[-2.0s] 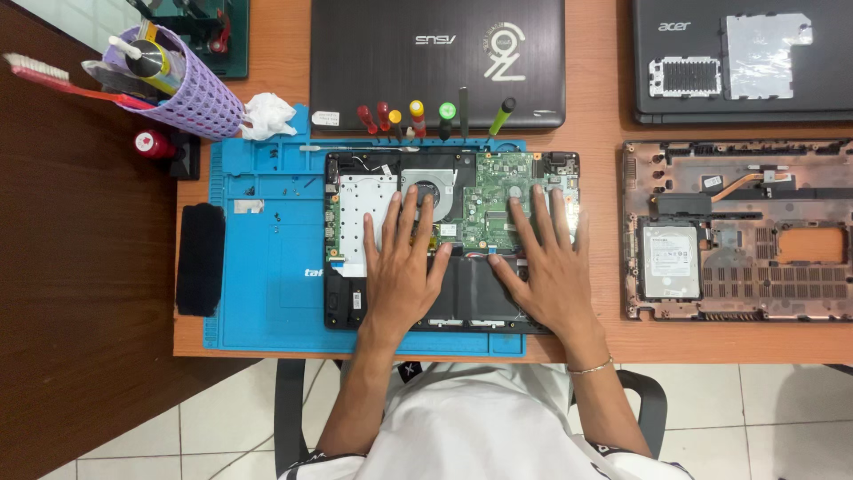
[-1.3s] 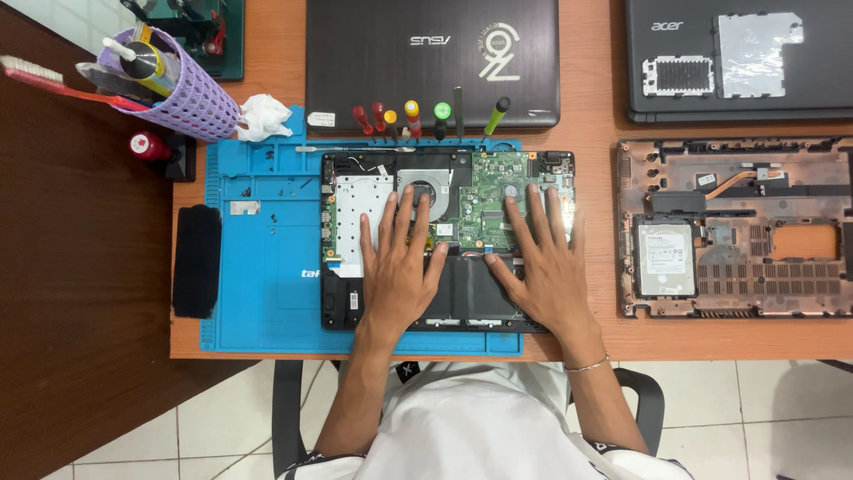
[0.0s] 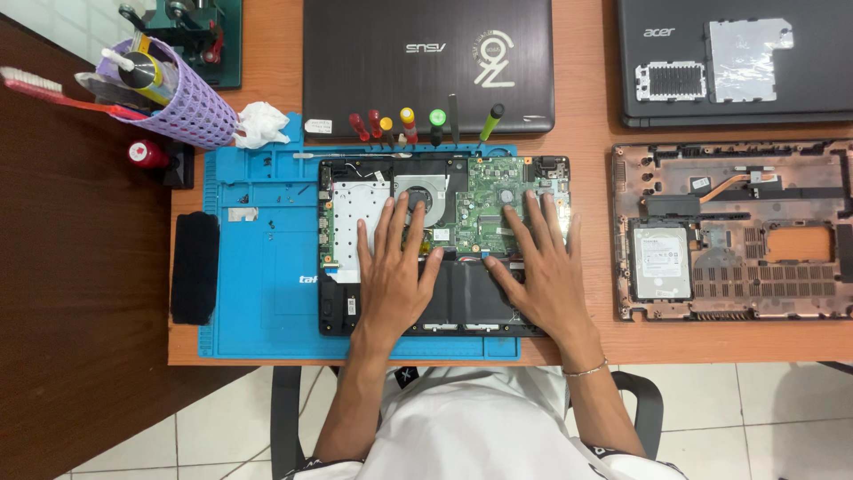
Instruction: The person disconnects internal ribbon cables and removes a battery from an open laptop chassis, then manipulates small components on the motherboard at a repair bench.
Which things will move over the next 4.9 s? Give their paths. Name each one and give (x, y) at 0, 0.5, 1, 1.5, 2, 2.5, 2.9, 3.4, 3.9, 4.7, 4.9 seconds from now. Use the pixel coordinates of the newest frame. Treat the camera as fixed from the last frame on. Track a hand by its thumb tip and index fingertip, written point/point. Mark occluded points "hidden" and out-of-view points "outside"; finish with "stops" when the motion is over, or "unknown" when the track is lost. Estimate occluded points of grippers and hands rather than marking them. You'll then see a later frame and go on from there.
left hand: (441, 251)/(421, 205) (428, 239)/(420, 245) (432, 237)/(428, 243) (400, 241)/(400, 231) (396, 289)/(381, 251) (400, 280)/(387, 246) (439, 267)/(441, 246) (450, 269)/(454, 251) (434, 273)/(438, 255) (495, 260)/(507, 242) (496, 258)/(510, 242)
right hand: (487, 261)/(507, 207) (522, 241)/(526, 243) (540, 239)/(544, 237) (540, 252)/(550, 220) (521, 318)/(534, 252) (524, 306)/(535, 254) (524, 296)/(533, 251) (524, 292)/(534, 255) (524, 281)/(525, 250) stops

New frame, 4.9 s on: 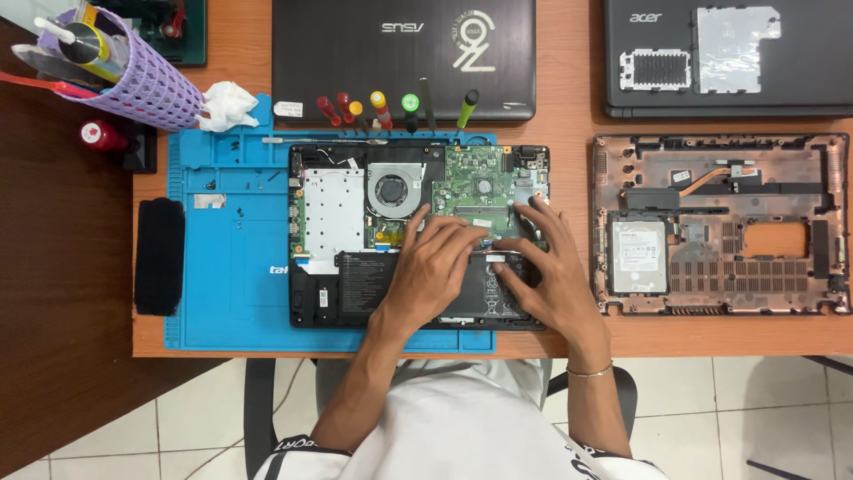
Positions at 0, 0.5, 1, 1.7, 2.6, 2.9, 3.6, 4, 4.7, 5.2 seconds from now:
left hand: (468, 250)/(482, 234) (477, 250)/(488, 234) (476, 249)/(487, 233) (476, 251)/(486, 233) (476, 253)/(484, 234) (476, 251)/(484, 235) (477, 248)/(483, 237) (478, 247)/(485, 233) (476, 251)/(485, 236) (425, 244)/(433, 235)
right hand: (495, 269)/(498, 246) (517, 263)/(510, 222) (517, 268)/(512, 215) (513, 269)/(514, 215) (516, 274)/(516, 211) (518, 274)/(519, 210) (516, 272)/(519, 212) (515, 272)/(518, 213) (516, 276)/(526, 216) (502, 287)/(522, 219)

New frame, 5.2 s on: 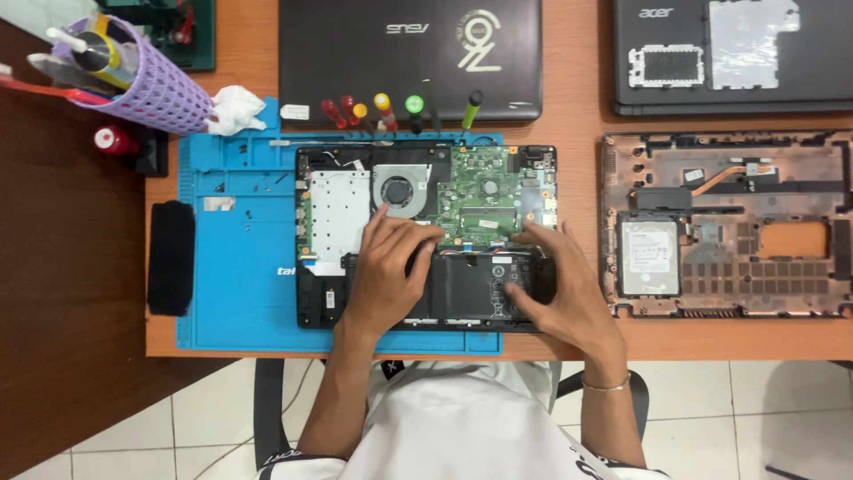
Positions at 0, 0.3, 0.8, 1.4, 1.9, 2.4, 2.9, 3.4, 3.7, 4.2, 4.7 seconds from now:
flat black laptop battery: (441, 287) (441, 287) (441, 287) (441, 287) (441, 287) (440, 287) (440, 287) (442, 287) (442, 280) (482, 268) (640, 271)
left hand: (430, 245)/(438, 236) (390, 277)/(391, 249) (352, 289)/(346, 253) (313, 279)/(332, 254) (322, 270)/(335, 254) (338, 271)/(334, 258) (346, 283)/(337, 257) (350, 279)/(344, 258) (350, 272)/(345, 249) (398, 261)/(387, 225) (567, 268)/(569, 232)
right hand: (507, 287)/(527, 219) (497, 322)/(509, 232) (513, 317)/(516, 229) (515, 317)/(516, 232) (513, 313)/(513, 232) (527, 294)/(527, 233) (537, 286)/(548, 240) (540, 287)/(546, 241) (548, 283)/(551, 244) (603, 280)/(606, 251) (783, 302)/(790, 281)

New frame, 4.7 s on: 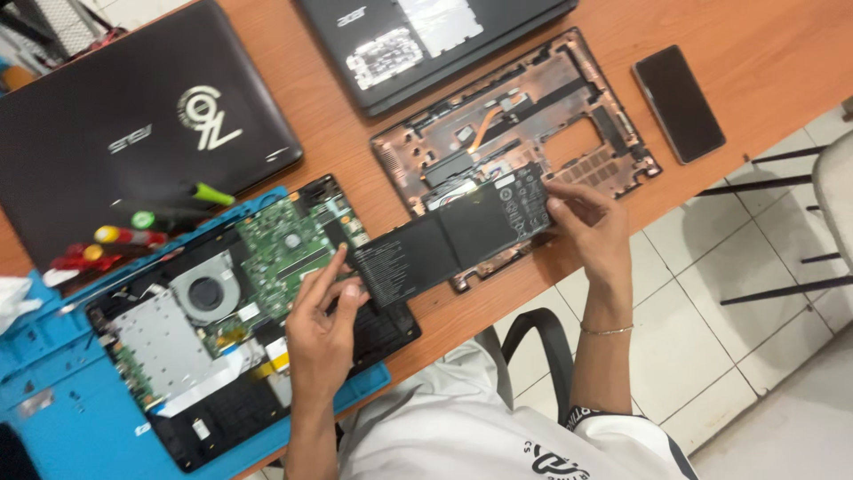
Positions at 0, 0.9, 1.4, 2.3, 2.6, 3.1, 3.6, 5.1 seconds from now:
flat black laptop battery: (452, 236) (512, 188) (514, 176) stops
left hand: (356, 286)/(346, 252) (461, 244)/(431, 203) (461, 234)/(434, 201) (451, 236)/(420, 204) (448, 236)/(416, 205) (333, 264)/(344, 278) (215, 364)/(219, 356) (216, 361)/(204, 343)
right hand: (550, 204)/(548, 183) (630, 153)/(604, 130) (641, 139)/(619, 116) (657, 126)/(643, 86) (651, 128)/(639, 89) (490, 165)/(489, 169) (332, 279)/(318, 254) (250, 340)/(216, 324)

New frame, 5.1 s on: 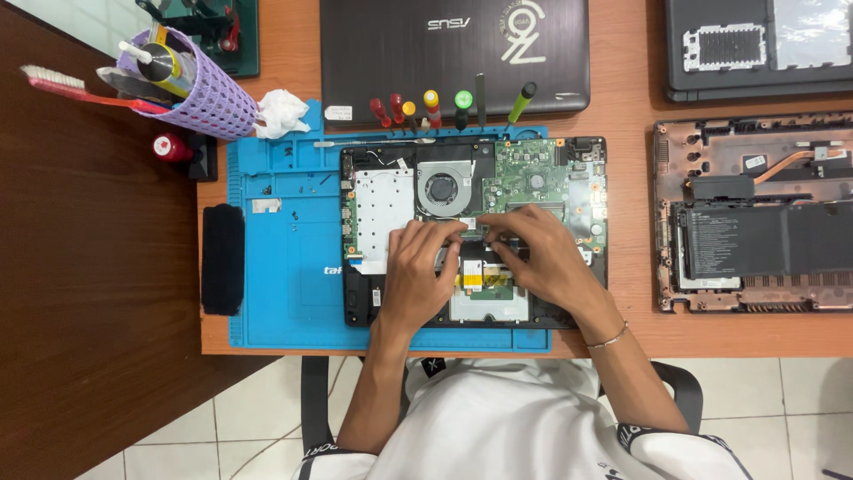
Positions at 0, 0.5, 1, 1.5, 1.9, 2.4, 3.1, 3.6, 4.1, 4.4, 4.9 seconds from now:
left hand: (456, 248)/(462, 228) (456, 246)/(461, 227) (456, 248)/(462, 230) (456, 244)/(460, 229) (454, 243)/(460, 230) (450, 250)/(455, 241) (455, 256)/(459, 246) (451, 258)/(455, 250) (452, 259)/(454, 247) (450, 264)/(454, 252) (457, 261)/(456, 241)
right hand: (494, 249)/(481, 218) (495, 249)/(480, 217) (495, 248)/(480, 216) (493, 247)/(478, 218) (499, 252)/(480, 211) (494, 257)/(481, 215) stops

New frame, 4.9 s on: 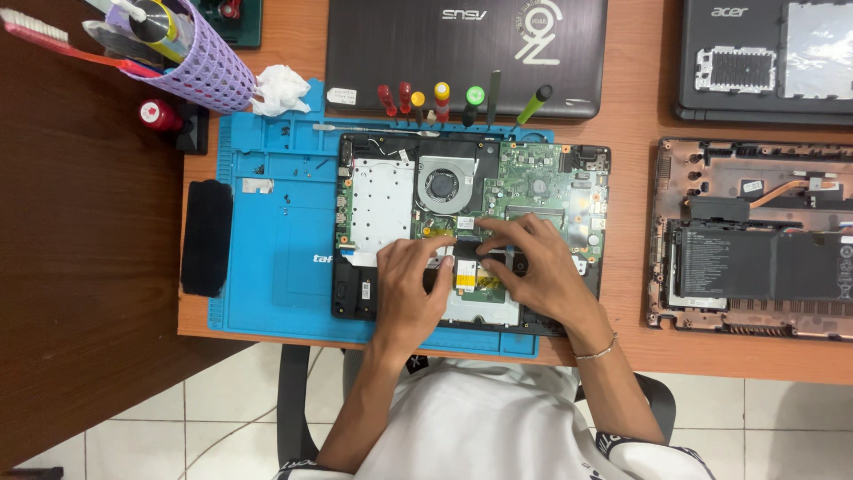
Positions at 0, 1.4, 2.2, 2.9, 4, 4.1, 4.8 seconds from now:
left hand: (450, 261)/(451, 240) (459, 256)/(459, 235) (459, 259)/(459, 233) (462, 258)/(462, 234) (428, 247)/(432, 226) (428, 247)/(432, 226) (435, 256)/(438, 233)
right hand: (487, 266)/(479, 218) (483, 259)/(479, 210) (486, 263)/(490, 205) (487, 267)/(484, 211) (489, 264)/(485, 217) (489, 264)/(486, 217) (470, 273)/(451, 223)

